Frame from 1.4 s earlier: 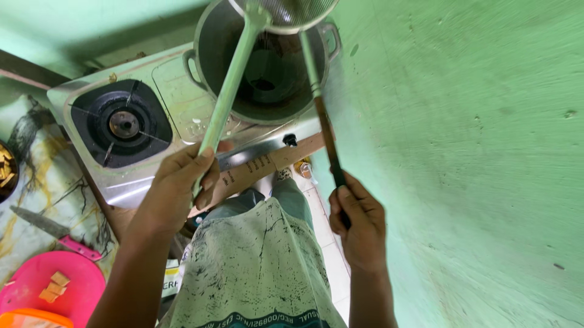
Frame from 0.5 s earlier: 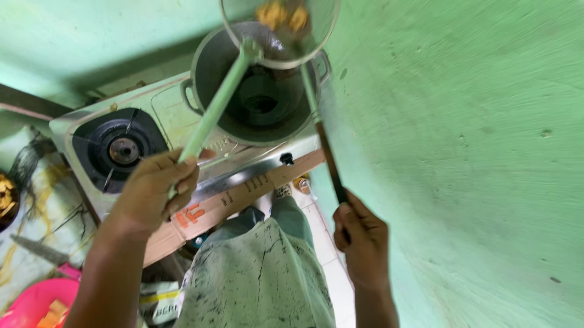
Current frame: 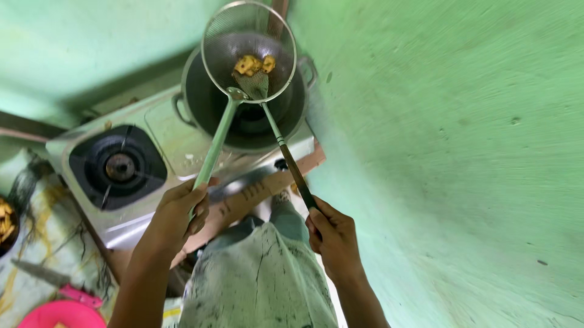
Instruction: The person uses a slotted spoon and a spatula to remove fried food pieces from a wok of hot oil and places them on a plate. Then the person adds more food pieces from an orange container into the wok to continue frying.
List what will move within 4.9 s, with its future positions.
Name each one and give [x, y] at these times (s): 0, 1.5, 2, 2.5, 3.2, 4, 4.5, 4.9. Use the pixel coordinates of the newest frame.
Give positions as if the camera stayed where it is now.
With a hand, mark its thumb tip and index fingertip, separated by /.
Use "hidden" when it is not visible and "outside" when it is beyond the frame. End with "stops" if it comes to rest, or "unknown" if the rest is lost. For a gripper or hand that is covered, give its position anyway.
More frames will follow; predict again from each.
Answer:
wire mesh strainer: [233, 105] [248, 47] [241, 98] [254, 63] [261, 122] [250, 108] [242, 106] [210, 117]
wooden-handled metal spatula: [282, 145] [327, 107] [304, 133] [323, 112] [318, 140] [324, 133] [311, 133] [288, 132]
bunch of golden fried pieces: [254, 65] outside [262, 55] [285, 20] [272, 64] [269, 51] [259, 50] [219, 65]
left hand: [205, 180]/[221, 180] [209, 166]/[232, 162] [222, 182]/[235, 180] [225, 172]/[240, 169] [241, 186]/[255, 185] [229, 193]/[245, 188] [222, 196]/[239, 193] [197, 215]/[217, 207]
right hand: [314, 206]/[306, 189] [355, 196]/[356, 171] [344, 193]/[332, 180] [360, 191]/[349, 174] [356, 188]/[342, 176] [351, 201]/[347, 181] [340, 193]/[333, 178] [331, 195]/[317, 181]

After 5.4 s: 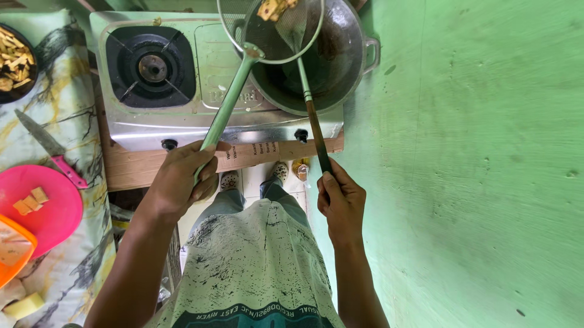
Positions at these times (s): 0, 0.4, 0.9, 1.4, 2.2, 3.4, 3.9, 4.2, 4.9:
wire mesh strainer: [247, 62] [277, 12] outside [284, 10] [280, 52] [279, 16] [277, 28] [274, 56] [280, 57]
wooden-handled metal spatula: [308, 100] [343, 74] [361, 58] [332, 72] [318, 108] [342, 84] [329, 97] [316, 107] [321, 117]
bunch of golden fried pieces: [276, 8] outside outside outside [300, 9] outside outside outside [312, 39]
left hand: [209, 147]/[228, 149] [221, 121]/[241, 127] [224, 105]/[243, 112] [231, 111]/[247, 120] [230, 129]/[245, 140] [216, 123]/[233, 131] [209, 134]/[225, 142] [229, 133]/[240, 142] [232, 126]/[244, 136]
right hand: [326, 174]/[324, 156] [350, 168]/[351, 146] [358, 165]/[361, 142] [346, 162]/[345, 141] [332, 178]/[329, 160] [351, 182]/[354, 160] [337, 190]/[337, 171] [323, 180]/[321, 163] [329, 187]/[327, 171]

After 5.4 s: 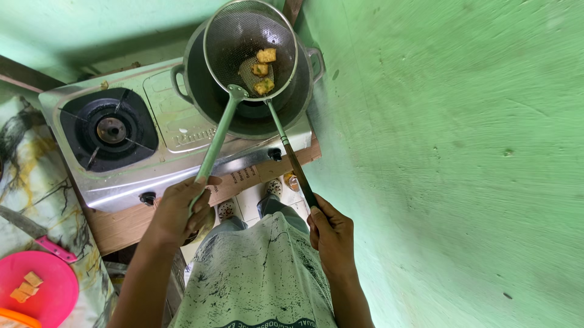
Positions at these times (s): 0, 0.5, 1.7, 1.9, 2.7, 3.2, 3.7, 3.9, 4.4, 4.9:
wire mesh strainer: [234, 102] [46, 146] outside outside [210, 127] [165, 106] [100, 144] [94, 146] [104, 150] [98, 138]
wooden-handled metal spatula: [287, 144] [279, 156] [253, 184] [256, 183] [249, 149] [196, 130] [123, 163] [117, 165] [115, 164] [121, 161]
bunch of golden fried pieces: [264, 70] [75, 87] outside stops
left hand: [200, 179]/[218, 186] [37, 242]/[64, 235] outside outside [228, 205]/[246, 207] [189, 203]/[212, 205] [132, 208]/[156, 204] [124, 207]/[148, 203] [120, 210]/[152, 213] [132, 222]/[154, 216]
right hand: [313, 210]/[308, 194] [316, 209]/[311, 196] [310, 230]/[305, 216] [313, 230]/[306, 217] [294, 214]/[291, 193] [245, 207]/[238, 188] [175, 214]/[172, 199] [165, 217]/[164, 199] [160, 215]/[160, 200] [163, 213]/[166, 206]

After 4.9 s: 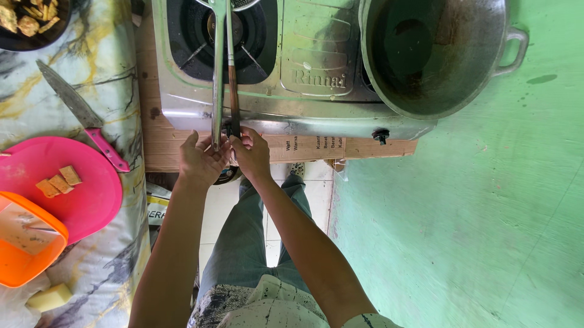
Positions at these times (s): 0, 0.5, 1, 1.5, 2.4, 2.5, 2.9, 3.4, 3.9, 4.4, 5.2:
orange plastic container: [22, 239] [22, 239] [22, 239] [16, 237] [80, 232] [107, 233] [205, 278] [257, 285] [267, 283] [303, 272] [414, 165]
metal spoon: [36, 229] [36, 229] [36, 229] [36, 229] [122, 231] [144, 233] [234, 279] [277, 297] [286, 306] outside [488, 201]
left hand: [192, 133]/[216, 136] [126, 195]/[147, 193] [87, 223]/[110, 222] [54, 256]/[65, 238] [134, 261]/[97, 243] [157, 265]/[124, 246] [179, 302]/[180, 250] [212, 291]/[235, 257] [216, 288]/[238, 251] [251, 280]/[264, 229] [366, 196]/[344, 146]
right hand: [232, 139]/[234, 131] [241, 146]/[248, 138] [269, 175]/[272, 166] [211, 190]/[206, 181] [120, 216]/[120, 171] [159, 215]/[157, 171] [275, 238]/[260, 198] [287, 304]/[298, 292] [316, 309]/[322, 303] outside [504, 194]/[487, 189]

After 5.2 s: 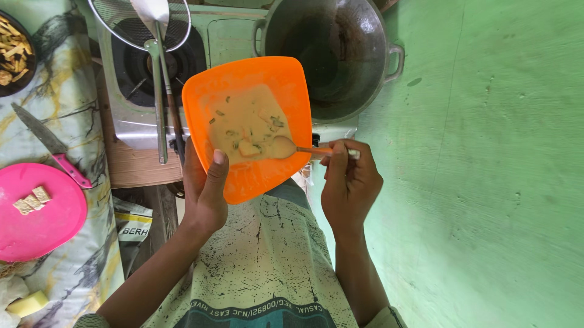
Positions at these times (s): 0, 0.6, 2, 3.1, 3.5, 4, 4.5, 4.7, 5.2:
orange plastic container: [247, 128] [255, 107] [231, 97] [193, 117] [207, 117] [272, 105] [268, 122] [266, 128] [263, 128]
metal spoon: [312, 149] [298, 130] [357, 76] [331, 54] [362, 60] [333, 102] [332, 129] [321, 134] [305, 143]
battered tempeh piece: [247, 148] [247, 123] [315, 64] [303, 55] [314, 65] stops
left hand: [218, 152]/[220, 125] [221, 132]/[227, 112] [195, 111]/[200, 103] [157, 134]/[173, 124] [170, 132]/[186, 119] [231, 113]/[244, 103] [232, 144]/[241, 123] [231, 148]/[237, 125] [223, 148]/[235, 125]
right hand: [339, 147]/[333, 146] [328, 125]/[320, 123] [391, 74]/[381, 76] [344, 51]/[342, 48] [390, 64]/[382, 62] [375, 106]/[366, 101] [357, 139]/[353, 133] [345, 141]/[340, 135] [338, 141]/[329, 139]

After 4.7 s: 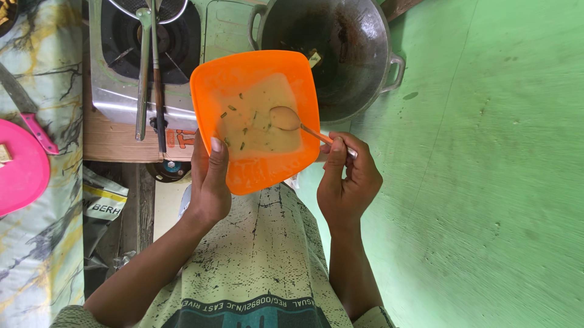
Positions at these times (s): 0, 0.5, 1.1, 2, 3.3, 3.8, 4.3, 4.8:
orange plastic container: [255, 120] [253, 120] [251, 116] [220, 103] [242, 118] [250, 129] [251, 127] [250, 122]
metal spoon: [312, 132] [295, 140] [289, 138] [364, 96] [332, 122] [316, 136] [302, 142] [292, 146]
battered tempeh piece: hidden [244, 139] [240, 133] [341, 75] [329, 76] stops
left hand: [216, 139]/[226, 114] [207, 137]/[224, 113] [203, 127]/[225, 109] [189, 119]/[196, 102] [205, 131]/[219, 113] [213, 147]/[225, 127] [210, 145]/[223, 128] [204, 142]/[224, 120]
right hand: [335, 143]/[332, 137] [328, 143]/[319, 139] [323, 135]/[314, 133] [385, 105]/[380, 100] [373, 133]/[362, 130] [334, 149]/[331, 145] [330, 149]/[323, 146] [321, 149]/[312, 145]

